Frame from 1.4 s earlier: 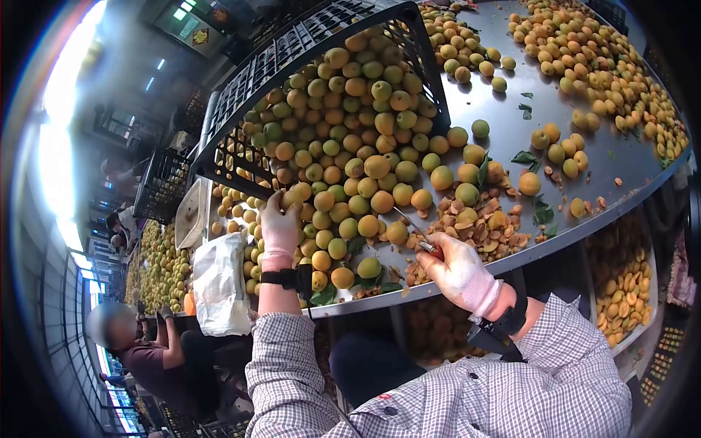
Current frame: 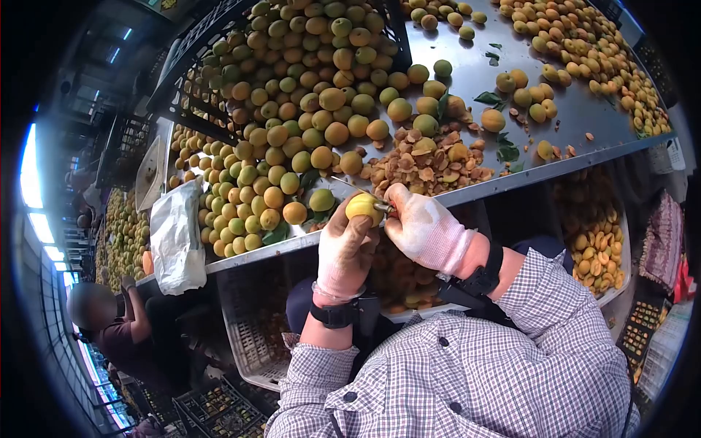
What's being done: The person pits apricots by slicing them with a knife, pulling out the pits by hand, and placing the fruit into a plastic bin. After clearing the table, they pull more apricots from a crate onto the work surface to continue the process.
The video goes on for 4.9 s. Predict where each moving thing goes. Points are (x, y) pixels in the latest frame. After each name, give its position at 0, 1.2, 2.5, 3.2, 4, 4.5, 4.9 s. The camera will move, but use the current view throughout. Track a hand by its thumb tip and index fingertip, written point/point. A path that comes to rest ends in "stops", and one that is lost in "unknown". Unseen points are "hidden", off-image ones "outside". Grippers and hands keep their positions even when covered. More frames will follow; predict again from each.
red-handled curved knife: (388, 209) (390, 218) (385, 213) (384, 217) (381, 223) (395, 198) (391, 219)
yellow-green apricot: (364, 209) (361, 209) (351, 206) (353, 210) (339, 212) (370, 219) (382, 229)
left hand: (364, 219)/(366, 193) (364, 222)/(362, 188) (369, 210)/(338, 188) (359, 219)/(354, 195) (356, 221)/(327, 193) (361, 221)/(364, 203) (373, 216)/(394, 228)
right hand: (386, 220)/(391, 204) (397, 231)/(398, 219) (392, 230)/(394, 214) (391, 232)/(393, 218) (393, 235)/(393, 219) (386, 209)/(387, 195) (383, 226)/(395, 217)

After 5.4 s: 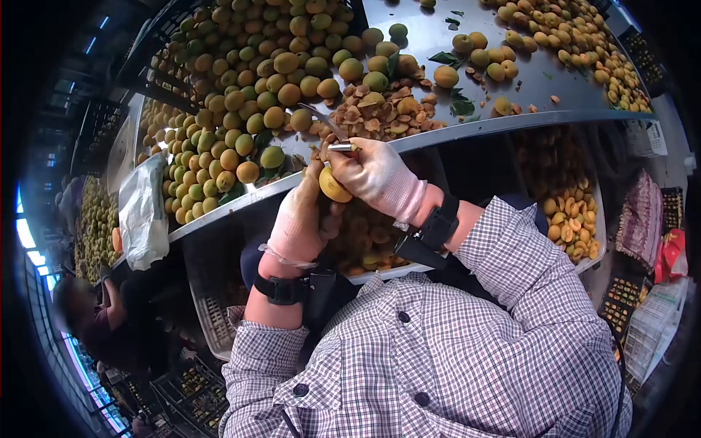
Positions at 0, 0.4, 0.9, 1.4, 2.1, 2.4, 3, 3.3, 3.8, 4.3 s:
red-handled curved knife: (343, 146) (365, 134) (401, 96) (412, 95) (411, 96) (407, 74) (335, 145) (364, 94) (358, 89) (347, 102)
yellow-green apricot: (334, 184) (350, 188) (340, 189) (362, 181) (359, 163) (342, 150) (331, 177) hidden hidden hidden
large yellow apricot: (286, 62) (286, 62) (286, 62) (286, 62) (286, 62) (286, 62) (286, 62) (286, 62) (286, 63) (277, 85)
left hand: (321, 180)/(339, 183) (349, 201)/(343, 175) (358, 206)/(329, 166) (379, 186)/(364, 165) (377, 158)/(357, 137) (307, 132)/(337, 124) (293, 152)/(316, 135) (369, 197)/(358, 183) (289, 69)/(278, 56) (275, 83)/(275, 69)
right hand: (328, 158)/(330, 166) (348, 148)/(347, 157) (378, 111)/(365, 121) (388, 92)/(377, 105) (385, 89)/(388, 103) (387, 65)/(388, 84) (323, 157)/(329, 155) (344, 101)/(351, 101) (348, 96)/(353, 95) (342, 113)/(347, 102)

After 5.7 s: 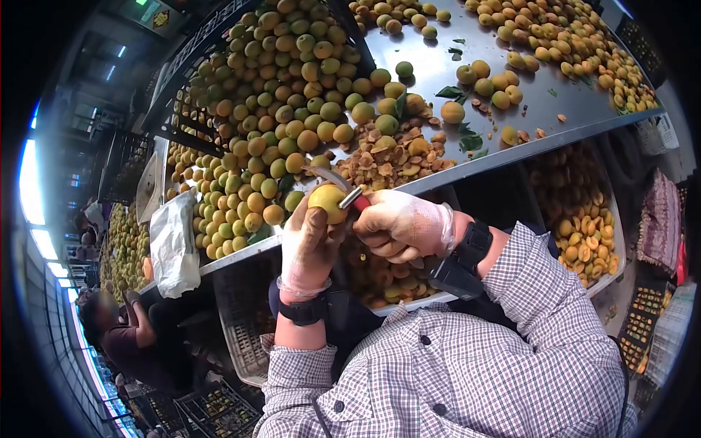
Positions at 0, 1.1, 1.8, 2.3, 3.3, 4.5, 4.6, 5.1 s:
red-handled curved knife: (353, 197) (359, 203) (361, 195) (358, 199) (354, 208) (383, 178) stops
large yellow apricot: (328, 204) (322, 191) (334, 180) (335, 181) (294, 183) (378, 216) (380, 210) (365, 209)
left hand: (319, 207)/(332, 187) (317, 199)/(318, 167) (343, 186)/(329, 157) (343, 190)/(330, 171) (264, 188)/(292, 169) (357, 233)/(368, 232) (363, 230)/(367, 221) (374, 217)/(355, 191)
right hand: (361, 228)/(356, 230) (367, 218)/(369, 201) (365, 212)/(369, 200) (367, 214)/(371, 201) (368, 220)/(371, 207) (375, 188)/(371, 211) (381, 184)/(374, 207) (375, 182)/(371, 184)

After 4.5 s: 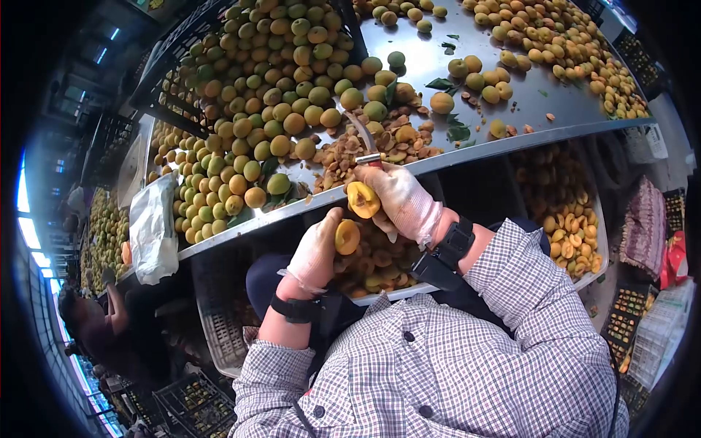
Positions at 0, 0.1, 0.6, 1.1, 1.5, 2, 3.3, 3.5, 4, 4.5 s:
red-handled curved knife: (371, 159) (376, 154) (374, 156) (416, 125) (417, 131) (423, 118) (376, 131) (409, 104) hidden hidden
large yellow apricot: (363, 199) (366, 193) (350, 190) (371, 213) (372, 213) (376, 201) (370, 237) hidden hidden hidden
left hand: (341, 215)/(352, 215) (347, 212)/(351, 205) (360, 197)/(342, 172) (360, 203)/(374, 192) (353, 181)/(373, 194) (359, 166)/(375, 186) (373, 215)/(375, 212) (378, 216)/(371, 224) (405, 273)/(412, 250) (377, 236)/(375, 213)
right hand: (363, 167)/(357, 191) (368, 164)/(360, 188) (362, 162)/(358, 165) (390, 121)/(390, 149) (390, 125)/(392, 152) (398, 112)/(402, 133) (364, 139)/(374, 112) (392, 114)/(402, 101) (473, 92)/(474, 97) (507, 108)/(507, 109)

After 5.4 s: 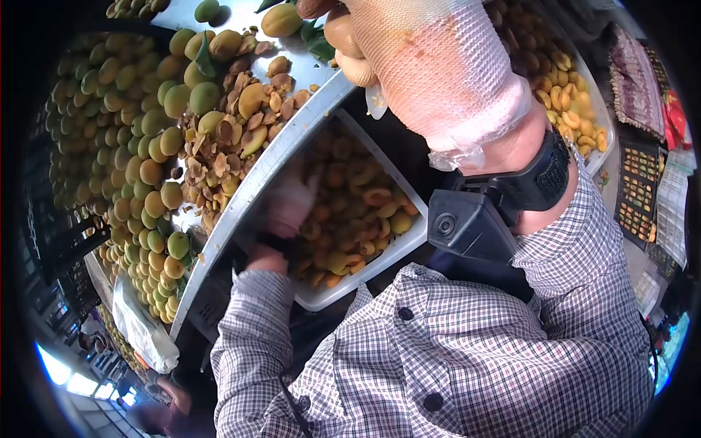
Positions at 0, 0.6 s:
left hand: (317, 175)/(307, 167) (329, 187)/(329, 170)
right hand: outside (370, 12)/(375, 13)

